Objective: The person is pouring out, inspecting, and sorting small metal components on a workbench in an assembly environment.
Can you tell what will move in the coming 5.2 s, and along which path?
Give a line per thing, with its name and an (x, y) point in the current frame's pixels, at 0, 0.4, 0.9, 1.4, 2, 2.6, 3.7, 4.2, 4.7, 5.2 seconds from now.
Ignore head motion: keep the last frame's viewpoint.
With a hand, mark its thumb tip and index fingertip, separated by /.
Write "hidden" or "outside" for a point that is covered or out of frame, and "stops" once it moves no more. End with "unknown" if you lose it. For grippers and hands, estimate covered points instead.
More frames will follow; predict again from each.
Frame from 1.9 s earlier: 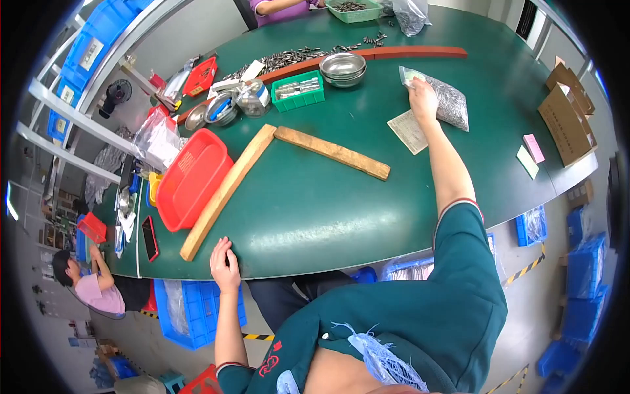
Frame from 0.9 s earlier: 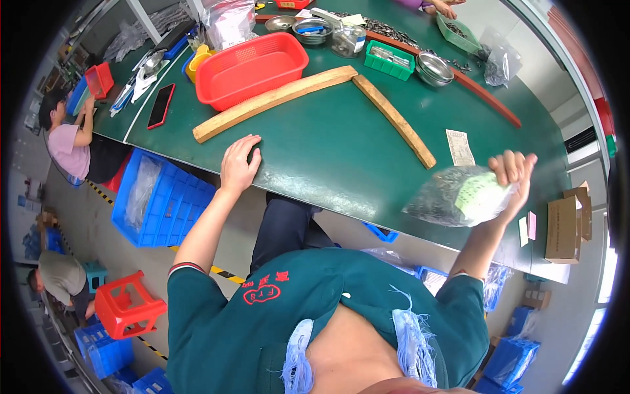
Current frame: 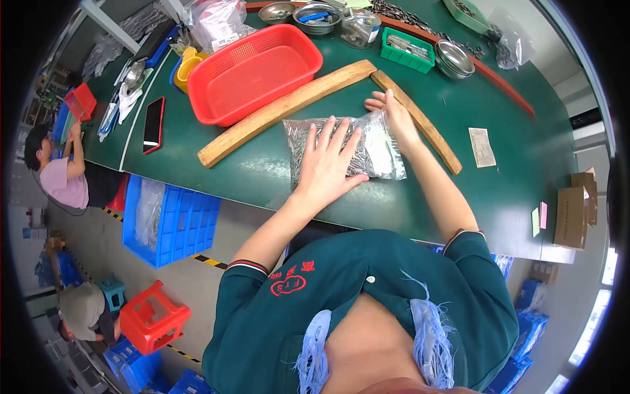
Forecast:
large clear zip bag: (343, 150) (328, 145) (311, 148) (300, 154) (296, 153) (301, 153) (307, 151) stops
small bag of pins with green label: hidden hidden hidden hidden hidden hidden (384, 126) (407, 139) (400, 150) (414, 159)
left hand: (365, 177)/(358, 132) (337, 174)/(331, 140) (332, 155)/(320, 139) (356, 141)/(340, 152) (338, 128)/(333, 139) (343, 127)/(336, 139) (342, 119)/(341, 132) (355, 128)/(345, 140) (371, 142)/(363, 147) (390, 196)/(385, 195)
right hand: (392, 92)/(374, 101) (375, 150)/(372, 156) (357, 149)/(357, 152) (346, 151)/(350, 157) (356, 150)/(360, 155) (338, 151)/(351, 150) (399, 119)/(386, 103) (430, 125)/(425, 117) (410, 135)/(410, 143) (439, 153)/(427, 151)

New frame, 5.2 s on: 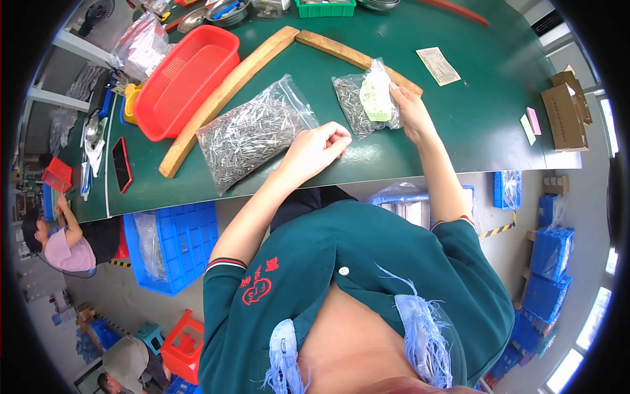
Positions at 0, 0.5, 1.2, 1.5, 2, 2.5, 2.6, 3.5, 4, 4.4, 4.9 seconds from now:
small bag of pins with green label: (367, 100) (395, 138) (385, 149) (385, 150) (382, 154) (383, 154) (383, 155) (383, 156) (398, 131) (486, 72) (477, 70)
left hand: (349, 143)/(345, 144) (359, 144)/(371, 126) (360, 177)/(373, 161) (359, 175)/(374, 161) (357, 180)/(380, 167) (359, 179)/(377, 166) (359, 178)/(377, 165) (356, 177)/(377, 166) (350, 165)/(360, 139) (345, 160)/(356, 153) (347, 170)/(352, 163)
right hand: (390, 85)/(379, 88) (403, 151)/(404, 152) (402, 178)/(392, 191) (413, 180)/(404, 191) (406, 194)/(400, 198) (413, 194)/(404, 201) (411, 196)/(405, 204) (421, 196)/(415, 197) (452, 119)/(440, 130) (536, 66)/(527, 59) (499, 86)/(485, 77)

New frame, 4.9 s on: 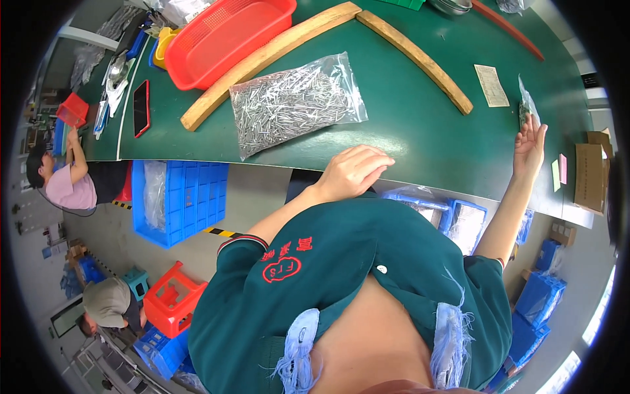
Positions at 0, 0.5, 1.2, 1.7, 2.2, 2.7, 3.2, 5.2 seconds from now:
large clear zip bag: (295, 104) (295, 103) (296, 103) (310, 79) (329, 63) (338, 54) (339, 59) (356, 86)
left hand: (381, 165)/(388, 159) (234, 151)/(242, 144) (277, 153)/(235, 112) (308, 118)/(265, 79) (329, 82)/(314, 57) (349, 79)/(333, 49) (308, 83)/(279, 76) (340, 59)/(328, 78)
right hand: (543, 127)/(532, 114) (359, 122)/(361, 103) (342, 126)/(346, 101) (355, 79)/(366, 56) (412, 56)/(413, 41) (382, 62)/(388, 37) (345, 107)/(325, 81) (395, 77)/(385, 62)

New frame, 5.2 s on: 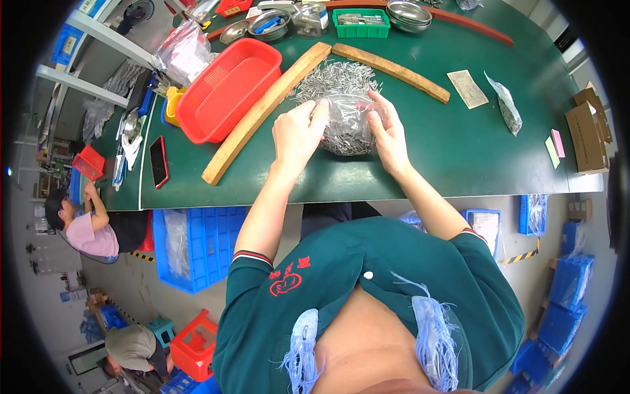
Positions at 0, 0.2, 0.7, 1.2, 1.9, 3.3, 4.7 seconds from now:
large clear zip bag: (346, 123) (346, 132) (344, 131) (359, 112) (339, 62) stops
pile of small metal pins: (337, 84) (336, 88) (334, 92) (339, 78) (340, 96) (335, 90) (341, 101)
left hand: (326, 103)/(320, 121) (321, 125)/(313, 138) (309, 149)/(306, 143) (328, 96)/(327, 96) (330, 70)/(300, 52) (354, 79)/(331, 65) (327, 57)/(330, 55)
right hand: (375, 108)/(364, 96) (381, 120)/(367, 115) (382, 123)/(369, 112) (355, 150)/(365, 94) (349, 65)/(348, 54) (386, 53)/(380, 48) (360, 55)/(357, 53)

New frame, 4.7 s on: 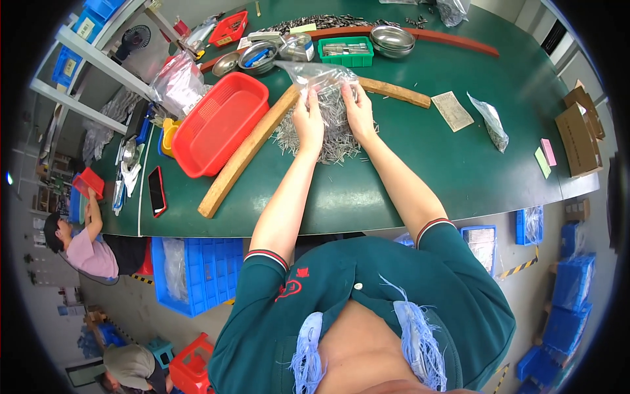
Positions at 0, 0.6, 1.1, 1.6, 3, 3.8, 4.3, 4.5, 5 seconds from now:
large clear zip bag: (327, 96) (335, 99) (336, 109) (334, 116) (332, 101) (328, 102) (319, 78) (324, 82) (315, 82)
left hand: (312, 91)/(315, 88) (328, 94)/(330, 87) (329, 118)/(328, 107) (329, 128)/(328, 116) (313, 102)/(320, 90) (298, 103)/(305, 92) (284, 53)/(291, 50) (280, 47)/(287, 43) (255, 53)/(259, 47)
right hand: (344, 87)/(341, 85) (365, 82)/(347, 85) (418, 73)/(423, 77) (411, 73)/(414, 76) (334, 60)/(320, 81) (360, 65)/(348, 70) (344, 37)/(333, 24) (348, 42)/(336, 28) (350, 105)/(346, 100)

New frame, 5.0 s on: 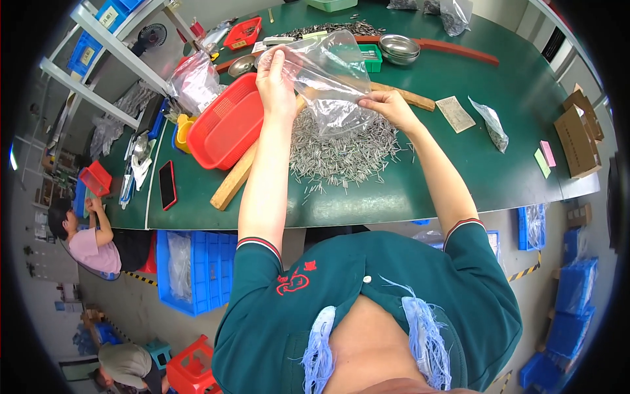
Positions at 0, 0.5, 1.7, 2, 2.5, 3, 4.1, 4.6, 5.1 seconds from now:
large clear zip bag: (330, 83) (327, 94) (321, 88) (374, 92) (517, 112) (528, 150) (513, 149) stops
small bag of pins with green label: (491, 125) (491, 125) (491, 125) (491, 125) (491, 125) (491, 125) (539, 101) (522, 140) (512, 143)
left hand: (277, 53)/(281, 47) (304, 64)/(299, 54) (247, 72)/(251, 70) (298, 112)/(298, 108) (295, 140)/(300, 149) (275, 186)/(283, 192) (252, 206)/(252, 203) (246, 180)/(233, 168) (240, 173)/(230, 162)
right hand: (361, 106)/(357, 101) (363, 104)/(362, 99) (378, 99)/(365, 96) (411, 118)/(405, 119) (521, 147)/(514, 141) (526, 176)/(520, 172) (561, 108)/(548, 95) (541, 142)/(547, 148) (403, 192)/(410, 150)

